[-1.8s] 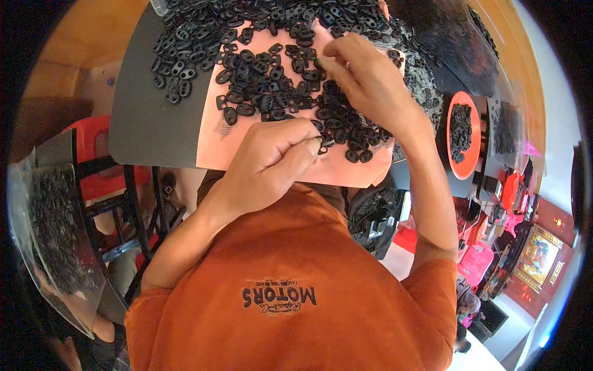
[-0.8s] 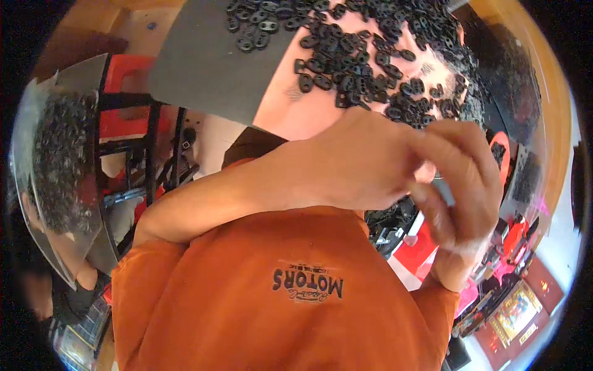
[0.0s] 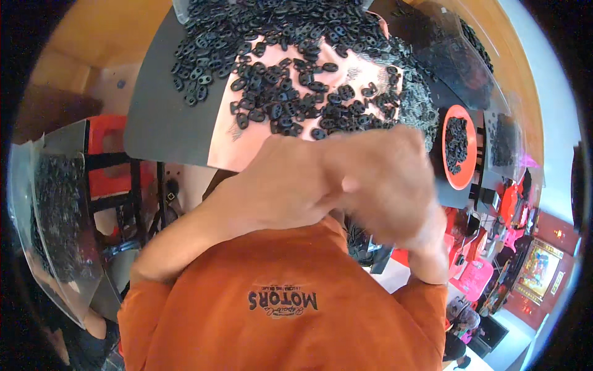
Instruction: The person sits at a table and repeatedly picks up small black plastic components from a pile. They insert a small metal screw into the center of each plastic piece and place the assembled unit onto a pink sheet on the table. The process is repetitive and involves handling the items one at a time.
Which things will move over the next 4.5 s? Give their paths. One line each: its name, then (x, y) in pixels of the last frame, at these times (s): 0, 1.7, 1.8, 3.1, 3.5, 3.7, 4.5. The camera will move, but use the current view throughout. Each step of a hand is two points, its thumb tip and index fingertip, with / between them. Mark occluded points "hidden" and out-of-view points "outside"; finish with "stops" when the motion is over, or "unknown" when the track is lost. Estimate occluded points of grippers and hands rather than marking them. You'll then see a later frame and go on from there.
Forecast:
black plastic cord-lock insert: hidden (324, 168) (324, 168) (309, 147) (313, 154) (316, 158) (314, 165)
black oval plastic shell: (330, 67) (330, 67) (330, 67) (305, 115) (321, 135) (334, 141) (329, 150)
small metal spring: hidden hidden hidden (316, 141) (320, 148) (324, 152) hidden
left hand: (336, 174)/(330, 173) (319, 167)/(310, 174) (318, 167)/(309, 174) (295, 145)/(307, 156) (301, 150)/(309, 164) (306, 156)/(313, 166) (305, 166)/(309, 176)
right hand: (350, 172)/(347, 144) (355, 69)/(352, 64) (354, 70)/(351, 64) (311, 130)/(305, 117) (325, 130)/(324, 139) (337, 122)/(327, 143) (331, 135)/(330, 158)

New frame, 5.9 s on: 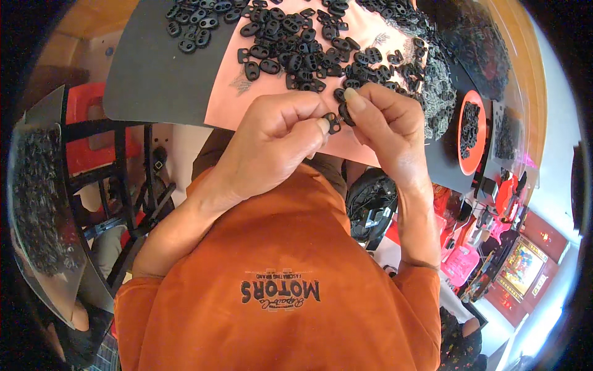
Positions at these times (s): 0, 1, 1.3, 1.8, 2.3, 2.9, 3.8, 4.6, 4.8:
black plastic cord-lock insert: (332, 123) (329, 124) (328, 121) (333, 132) (330, 136) (327, 140) hidden hidden hidden
black oval plastic shell: (347, 113) (334, 120) (332, 120) (337, 127) (335, 126) (332, 121) (358, 82) hidden hidden
left hand: (321, 126)/(313, 145) (316, 118)/(325, 137) (326, 102)/(328, 136) (329, 110)/(322, 141) (326, 125)/(326, 143) (322, 119)/(317, 142) (352, 73)/(344, 95) (376, 9)/(360, 17) (339, 39)/(330, 45)
right hand: (350, 98)/(346, 118) (319, 143)/(334, 104) (323, 142)/(335, 108) (327, 150)/(337, 107) (323, 144)/(341, 144) (336, 144)/(335, 147) (360, 93)/(360, 90) (366, 78)/(362, 57) (371, 75)/(368, 57)

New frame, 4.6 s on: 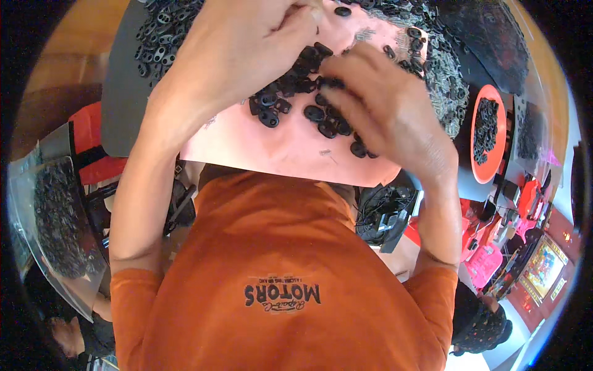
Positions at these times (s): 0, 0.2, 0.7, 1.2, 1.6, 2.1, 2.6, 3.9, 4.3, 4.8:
black plastic cord-lock insert: hidden hidden hidden hidden (337, 105) (337, 105) hidden (379, 160) (366, 154) (351, 147)
left hand: (329, 6)/(319, 18) (282, 58)/(283, 62) (311, 181)/(308, 181) (308, 175)/(301, 178) (301, 172)/(296, 177) (301, 171)/(296, 175) (304, 161)/(296, 169) (378, 148)/(375, 177) (388, 162)/(390, 166) (357, 148)/(346, 159)
right hand: (344, 88)/(335, 64) (353, 81)/(345, 61) (361, 89)/(351, 65) (359, 128)/(353, 104) (377, 118)/(370, 92) (371, 112)/(366, 90) (346, 131)/(348, 120) (370, 170)/(392, 150) (396, 159)/(404, 157) (440, 118)/(446, 110)

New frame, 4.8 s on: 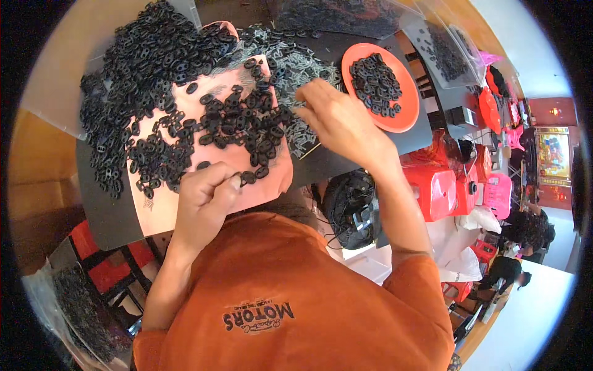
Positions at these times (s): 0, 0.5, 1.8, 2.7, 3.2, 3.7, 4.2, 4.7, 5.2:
black plastic cord-lock insert: (240, 179) (245, 163) (234, 111) (226, 137) (234, 154) (231, 154) (231, 169) (238, 169) (239, 167)
small metal spring: hidden hidden hidden hidden (235, 133) (228, 136) (229, 138) (231, 141) (230, 149)
left hand: (235, 178)/(235, 190) (237, 167)/(245, 172) (218, 115)/(227, 142) (211, 143)/(212, 164) (219, 158)/(229, 172) (223, 154)/(233, 160) (222, 166)/(231, 175) (225, 172)/(237, 173) (226, 172)/(238, 168)
right hand: (305, 110)/(308, 101) (309, 81)/(301, 73) (254, 113)/(273, 111) (242, 153)/(258, 139) (243, 127)/(240, 121) (237, 138)/(246, 134) (218, 144)/(243, 144) (235, 145)/(245, 146) (231, 153)/(243, 156)

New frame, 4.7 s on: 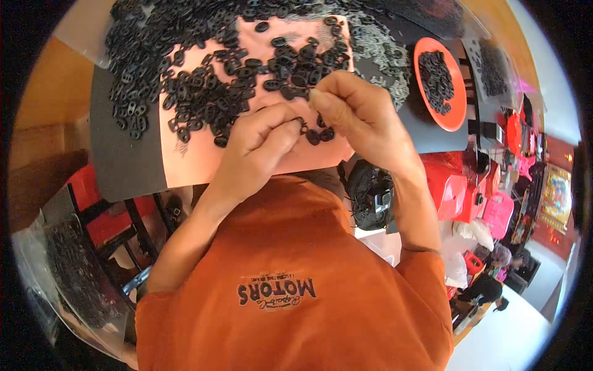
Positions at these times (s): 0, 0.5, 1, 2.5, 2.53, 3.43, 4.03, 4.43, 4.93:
black plastic cord-lock insert: (302, 126) (302, 124) (298, 128) (294, 137) stops
black oval plastic shell: (262, 27) (262, 27) (262, 27) (262, 27) (262, 27) (264, 31) (265, 34) (255, 63) (255, 63)
small metal spring: (309, 93) (306, 101) hidden (299, 129) (299, 129) hidden hidden hidden hidden
left hand: (294, 126)/(304, 130) (295, 126)/(306, 125) (293, 130)/(298, 139) (286, 137)/(287, 144) (285, 138)/(287, 145) (283, 140)/(278, 151) (282, 140)/(279, 151) (282, 139)/(273, 151) (282, 138)/(279, 151)
right hand: (317, 99)/(321, 103) (309, 106)/(316, 112) (301, 118)/(310, 122) (301, 132)/(306, 127) (302, 123)/(308, 120) (258, 49)/(253, 40) (285, 31)/(276, 21) (273, 29)/(275, 24) (247, 41)/(263, 35)

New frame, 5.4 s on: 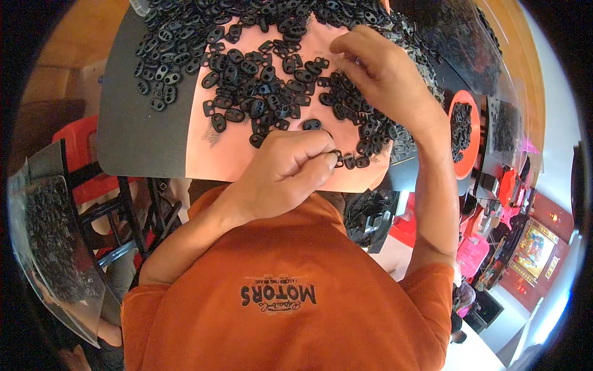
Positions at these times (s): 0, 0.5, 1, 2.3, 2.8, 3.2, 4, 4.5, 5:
black plastic cord-lock insert: (337, 160) (337, 158) (337, 157) (336, 147) (337, 145) (339, 145) (336, 142) (346, 149) (346, 165)
black oval plastic shell: (313, 68) (310, 63) (317, 58) (350, 134) (358, 136) (349, 140) (343, 137) (351, 143) (350, 162)
left hand: (329, 159)/(317, 168) (329, 158)/(319, 167) (329, 157)/(324, 169) (334, 146)/(337, 157) (333, 148)/(324, 163) (334, 149)/(318, 163) (332, 148)/(327, 161) (337, 143)/(337, 161) (343, 151)/(332, 169)
right hand: (345, 59)/(345, 49) (325, 64)/(327, 52) (335, 58)/(333, 46) (357, 120)/(350, 133) (363, 123)/(360, 138) (351, 128)/(352, 142) (343, 135)/(347, 135) (333, 160)/(345, 126) (340, 172)/(350, 136)

